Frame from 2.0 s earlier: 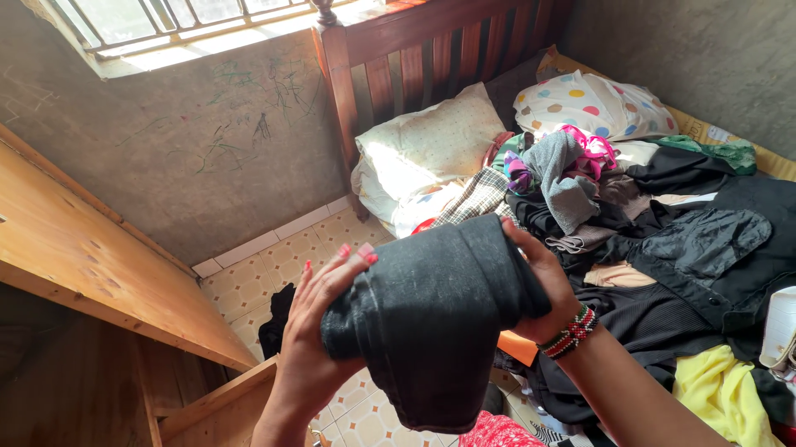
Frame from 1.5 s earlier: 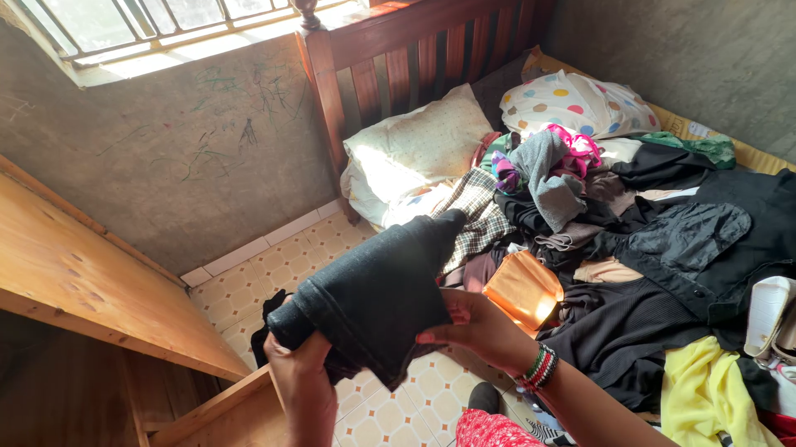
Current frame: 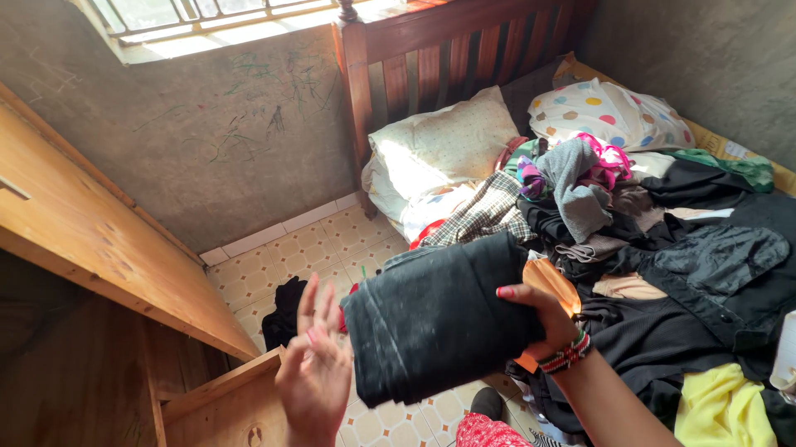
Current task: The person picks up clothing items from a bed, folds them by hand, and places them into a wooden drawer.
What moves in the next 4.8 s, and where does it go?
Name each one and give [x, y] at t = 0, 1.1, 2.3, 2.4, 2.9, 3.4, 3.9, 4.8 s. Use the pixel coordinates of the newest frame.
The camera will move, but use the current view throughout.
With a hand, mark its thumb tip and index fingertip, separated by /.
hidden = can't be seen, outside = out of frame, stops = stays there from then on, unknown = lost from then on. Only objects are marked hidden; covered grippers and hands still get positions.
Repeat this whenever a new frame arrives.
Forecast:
folded black jeans: [438, 319] [328, 347] outside outside outside outside outside outside
left hand: [307, 333]/[313, 282] [279, 391]/[284, 360] outside outside outside outside outside outside
right hand: [503, 345]/[501, 299] [357, 327]/[325, 280] [160, 401]/[173, 378] [139, 430]/[132, 398] outside outside outside outside

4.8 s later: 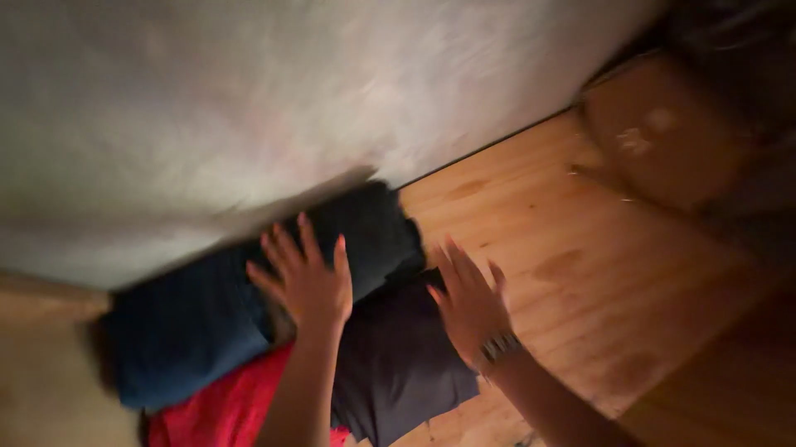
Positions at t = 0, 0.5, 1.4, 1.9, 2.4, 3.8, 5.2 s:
left hand: [337, 241]/[297, 215] outside unknown
right hand: [431, 291]/[439, 248] outside unknown

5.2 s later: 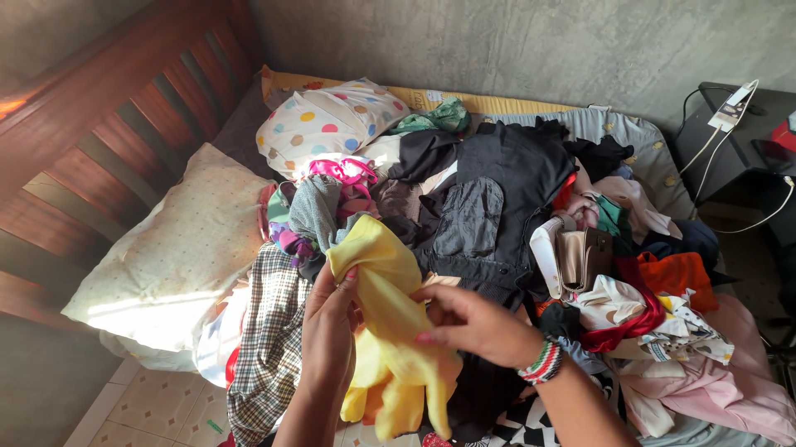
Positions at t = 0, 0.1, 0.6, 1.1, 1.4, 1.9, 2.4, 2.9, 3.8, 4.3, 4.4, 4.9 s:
yellow top: [392, 329] [388, 329] [394, 368] [413, 348] [437, 351] [434, 338] [411, 344] [408, 358] [436, 354] [422, 353] [419, 361] [400, 379]
left hand: [351, 273]/[360, 250] [354, 273]/[364, 250] [408, 287]/[433, 247] [392, 299]/[413, 254] [412, 340]/[414, 319] [372, 294]/[385, 297] [393, 273]/[398, 257] [385, 282]/[382, 266] [347, 289]/[342, 285] [322, 267]/[306, 262] [318, 268]/[303, 259] [320, 268]/[317, 246]
right hand: [421, 338]/[406, 307] [408, 354]/[393, 325] [397, 331]/[394, 286] [443, 280]/[422, 277] [453, 266]/[431, 264] [481, 250]/[464, 244] [415, 281]/[410, 259] [457, 280]/[433, 267] [539, 242]/[524, 228] [526, 281]/[517, 264] [523, 294]/[508, 270] [507, 294]/[498, 294]

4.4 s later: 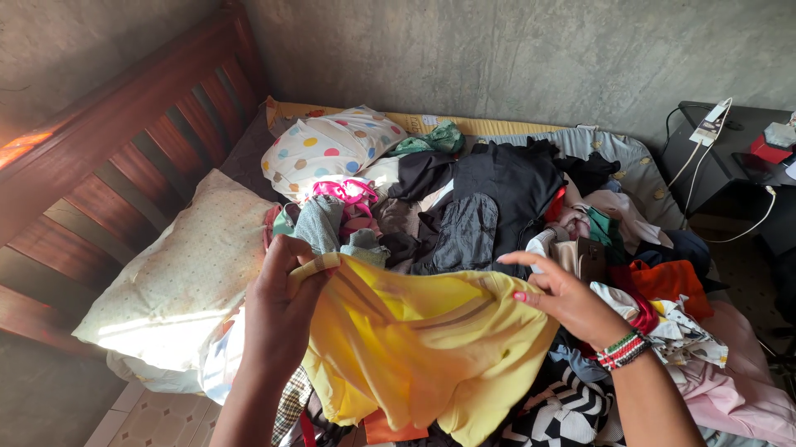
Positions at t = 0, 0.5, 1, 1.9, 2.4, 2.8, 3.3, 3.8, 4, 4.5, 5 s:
yellow top: [420, 345] [404, 357] [407, 362] [399, 357] [392, 372] [391, 374] [390, 376] [420, 370] [432, 368] [414, 347] [412, 328]
left hand: [328, 270]/[314, 262] [331, 268]/[328, 248] [304, 311]/[294, 303] [327, 283]/[320, 278] [395, 275]/[397, 288] [415, 332]/[403, 294] [397, 329]/[398, 306] [383, 338]/[375, 329] [377, 320]/[369, 314] [379, 285]/[374, 284] [446, 346]/[421, 281]
right hand: [518, 297]/[504, 276] [503, 297]/[494, 298] [513, 274]/[512, 286] [464, 263]/[457, 271] [403, 294]/[395, 299] [436, 277]/[408, 305] [407, 338]/[405, 317] [423, 329]/[427, 318] [440, 309]/[448, 307] [433, 275]/[405, 248] [438, 246]/[412, 226]

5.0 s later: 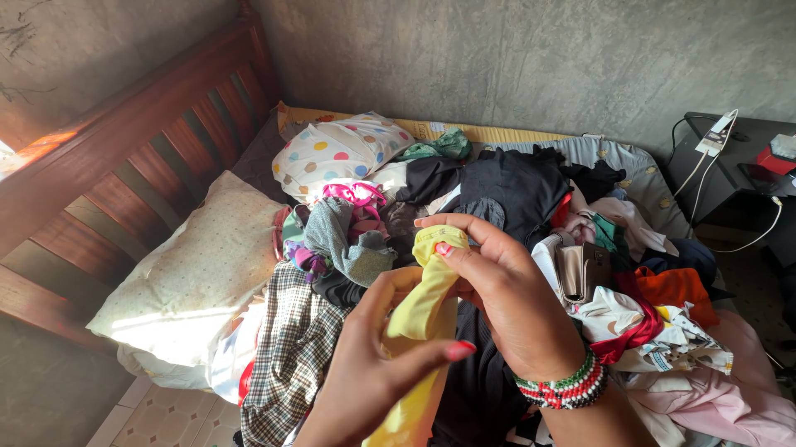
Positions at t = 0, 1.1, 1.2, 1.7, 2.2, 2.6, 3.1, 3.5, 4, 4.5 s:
yellow top: [420, 329] [425, 339] [424, 339] [421, 333] [399, 321] [423, 360] [410, 347] [397, 328] [417, 346] [396, 335]
left hand: [454, 347]/[429, 283] [435, 281]/[438, 277] [443, 283]/[424, 260] [438, 266]/[409, 270] [381, 243]/[352, 237] [370, 327]/[409, 273] [363, 312]/[390, 271] [360, 290]/[370, 278] [370, 318]/[417, 259] [366, 313]/[380, 270]
right hand: [446, 249]/[421, 228] [462, 291]/[424, 280] [463, 290]/[423, 280] [461, 296]/[420, 298] [414, 344]/[396, 333] [420, 325]/[405, 319] [416, 325]/[415, 285] [415, 332]/[411, 280] [427, 302]/[418, 260] [409, 333]/[411, 265]

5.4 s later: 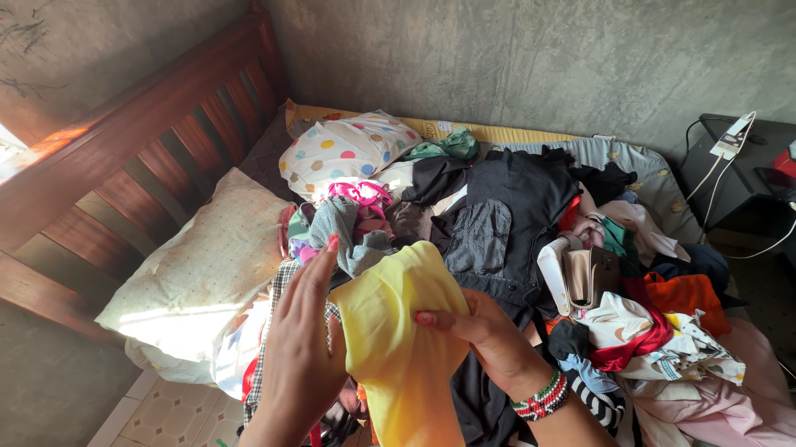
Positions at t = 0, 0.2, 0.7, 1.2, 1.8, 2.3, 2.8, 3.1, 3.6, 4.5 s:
yellow top: [400, 335] [410, 339] [396, 351] [387, 351] [402, 336] [415, 346] [412, 351] [412, 354] [394, 339] [406, 331]
left hand: [335, 317]/[331, 247] [370, 327]/[408, 272] [380, 338]/[378, 274] [382, 330]/[370, 291] [338, 315]/[353, 284] [352, 332]/[403, 282] [377, 347]/[372, 289] [400, 351]/[393, 283] [383, 328]/[364, 277] [328, 322]/[318, 259]
right hand: [427, 317]/[409, 307] [426, 313]/[408, 309] [430, 366]/[404, 319] [422, 370]/[406, 319] [429, 328]/[416, 311] [428, 321]/[409, 306] [434, 362]/[414, 308] [432, 363]/[413, 303] [420, 386]/[404, 326] [433, 356]/[420, 319]

